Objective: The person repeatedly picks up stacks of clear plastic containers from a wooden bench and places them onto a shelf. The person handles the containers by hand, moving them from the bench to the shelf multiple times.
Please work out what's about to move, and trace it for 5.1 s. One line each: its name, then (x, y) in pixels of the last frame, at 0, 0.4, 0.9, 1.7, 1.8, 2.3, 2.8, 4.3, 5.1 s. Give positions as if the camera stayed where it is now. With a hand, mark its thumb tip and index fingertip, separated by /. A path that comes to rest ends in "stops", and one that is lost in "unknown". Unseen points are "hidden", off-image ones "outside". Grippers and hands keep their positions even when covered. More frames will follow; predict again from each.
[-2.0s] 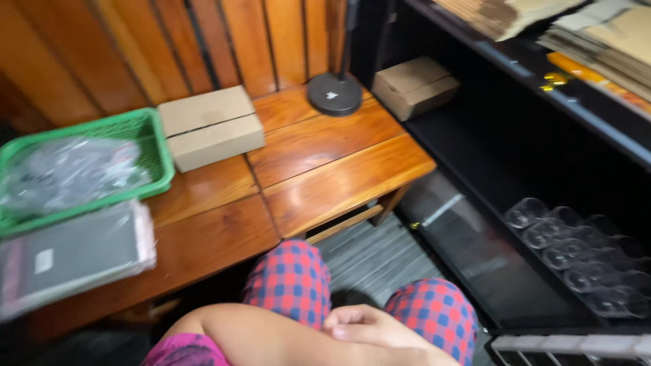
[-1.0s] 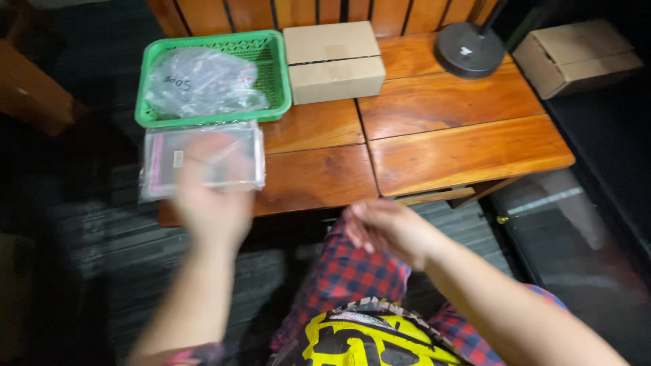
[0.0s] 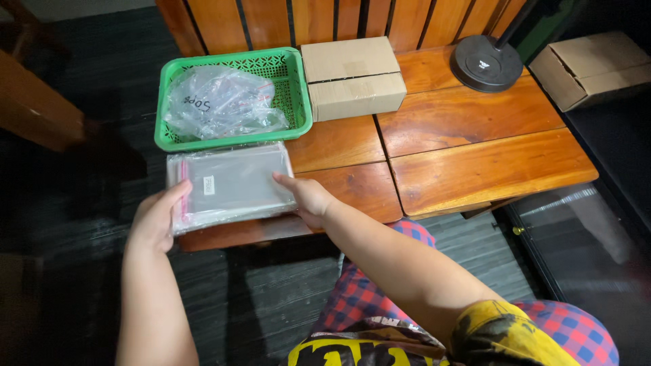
stack of clear plastic bag packs: (231, 188) (255, 214) (402, 182) (509, 141) (514, 140) (533, 143) stops
clear bag pack with white label: (231, 185) (255, 211) (402, 180) (511, 139) (515, 138) (536, 132) (536, 132) (512, 142) (520, 146)
left hand: (197, 181)/(191, 190) (215, 224)/(217, 206) (367, 179)/(353, 150) (488, 132)/(458, 121) (478, 126)/(446, 110) (480, 158)/(482, 133) (471, 150)/(474, 126) (458, 146)/(463, 137) (457, 142)/(460, 124)
right hand: (274, 173)/(280, 181) (304, 201)/(298, 193) (444, 177)/(438, 162) (543, 146)/(558, 145) (555, 146)/(591, 135) (539, 170)/(554, 148) (542, 166)/(550, 143) (546, 176)/(557, 173) (543, 185)/(562, 172)

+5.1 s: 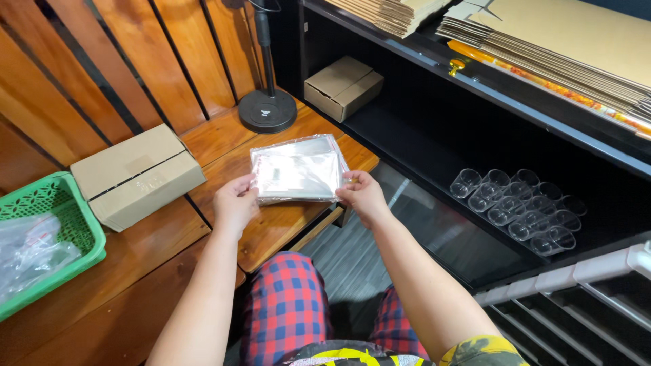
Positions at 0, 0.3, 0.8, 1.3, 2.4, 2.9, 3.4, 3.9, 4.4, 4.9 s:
clear bag pack with white label: (297, 174) (297, 176) (322, 154) (500, 39) (577, 46) (570, 49) (572, 49) (552, 36) stops
left hand: (256, 190)/(251, 175) (271, 203)/(264, 184) (292, 182)/(283, 166) (444, 68)/(442, 44) (531, 42)/(532, 30) (526, 37)/(528, 41) (505, 52)/(507, 32) (320, 150)/(318, 138) (282, 192)/(271, 179) (287, 197)/(273, 179)
right hand: (334, 192)/(344, 175) (332, 205)/(334, 185) (360, 187)/(361, 167) (545, 103)/(565, 76) (633, 84)/(649, 68) (635, 78)/(639, 72) (641, 68)/outside (421, 140)/(423, 132) (341, 179)/(342, 164) (328, 183)/(335, 166)

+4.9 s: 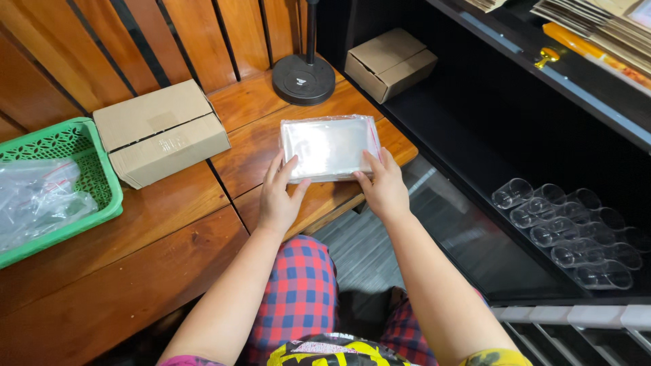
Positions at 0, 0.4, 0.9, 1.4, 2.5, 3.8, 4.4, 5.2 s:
clear bag pack with red strip: (331, 147) (331, 147) (331, 147) (331, 147) (331, 147) (327, 149) (326, 151) (420, 135)
left hand: (309, 180)/(296, 158) (309, 181)/(298, 158) (309, 181)/(298, 159) (308, 182)/(298, 159) (308, 181)/(297, 159) (289, 173)/(284, 161) (278, 166)/(277, 152) (370, 175)/(363, 137)
right hand: (356, 172)/(366, 153) (356, 173)/(366, 152) (360, 173)/(366, 153) (364, 175)/(366, 153) (362, 181)/(365, 154) (373, 170)/(374, 158) (369, 171)/(370, 160) (477, 170)/(480, 153)

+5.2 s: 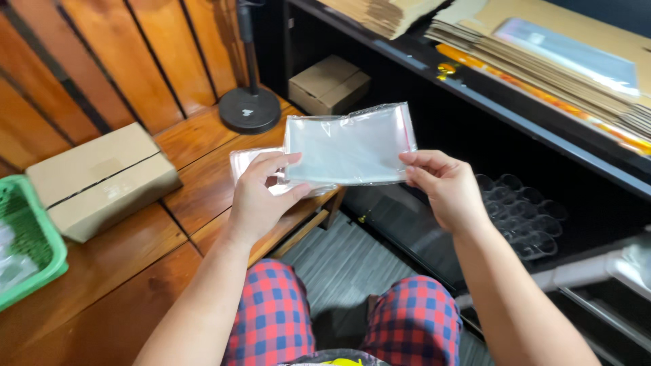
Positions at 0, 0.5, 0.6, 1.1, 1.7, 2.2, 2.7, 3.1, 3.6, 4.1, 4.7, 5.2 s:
clear bag pack with red strip: (349, 147) (490, 81) (528, 58) (590, 27) (580, 46) (574, 48) (573, 50) (549, 45) stops
left hand: (311, 188)/(300, 155) (426, 102)/(423, 73) (454, 73)/(455, 41) (533, 20)/outside (531, 32)/(531, 15) (521, 42)/(512, 37) (511, 38)/(510, 23) (409, 88)/(410, 75) (252, 187)/(246, 178) (268, 205)/(246, 185) (262, 207)/(248, 187) (262, 209)/(249, 186)
right hand: (404, 171)/(404, 156) (568, 121)/(573, 94) (612, 100)/(621, 71) outside (630, 81)/(645, 67) (622, 83)/(627, 83) (633, 76)/outside (555, 95)/(565, 85) (373, 171)/(373, 166) (307, 196)/(311, 170) (294, 197)/(304, 170) (296, 197)/(304, 170)

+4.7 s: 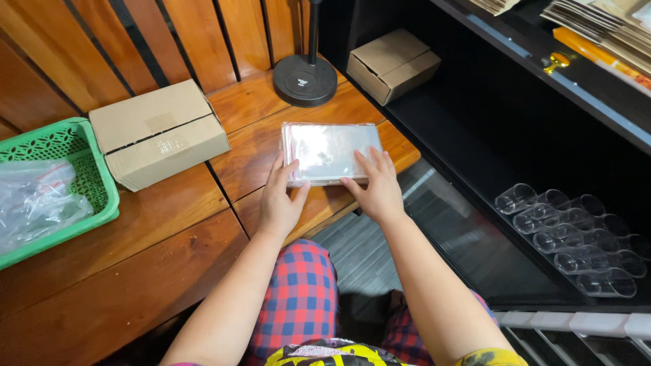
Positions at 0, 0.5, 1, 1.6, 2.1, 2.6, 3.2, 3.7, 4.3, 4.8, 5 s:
clear bag pack with tilted label: (332, 151) (332, 151) (332, 151) (332, 151) (332, 151) (331, 153) (331, 153) (332, 153) (398, 132) outside outside
left hand: (308, 186)/(298, 163) (308, 187)/(299, 162) (307, 188)/(299, 163) (306, 188)/(298, 164) (308, 182)/(294, 162) (294, 176)/(279, 160) (287, 174)/(277, 158) (287, 168)/(280, 153) (334, 156)/(332, 131) (550, 111)/(551, 43) outside
right hand: (343, 181)/(356, 153) (345, 180)/(357, 153) (348, 180)/(357, 154) (350, 183)/(357, 153) (361, 182)/(384, 157) (375, 171)/(382, 158) (375, 174)/(379, 159) (376, 173)/(382, 156) (450, 157)/(460, 126) outside outside

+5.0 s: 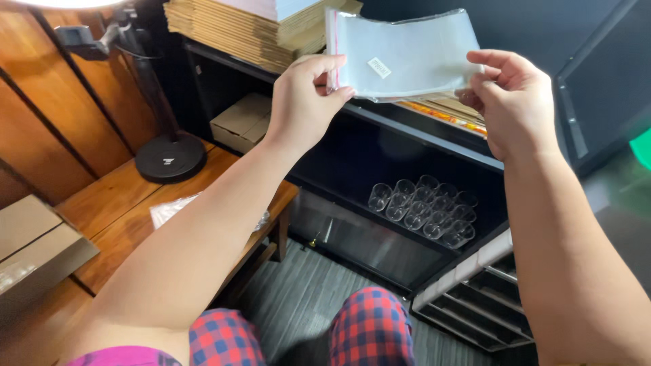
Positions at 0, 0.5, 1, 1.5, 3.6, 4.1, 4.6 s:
clear bag pack with tilted label: (403, 57) (443, 53) (435, 66) (435, 67) (438, 76) stops
left hand: (353, 92)/(345, 58) (388, 48)/(400, 28) (387, 61)/(386, 47) (384, 66)/(384, 57) (217, 235)/(202, 221) (163, 248)/(155, 239) (168, 241)/(156, 230)
right hand: (476, 75)/(469, 57) (499, 58)/(493, 45) (488, 74)/(477, 82) (482, 82)/(477, 85) unknown

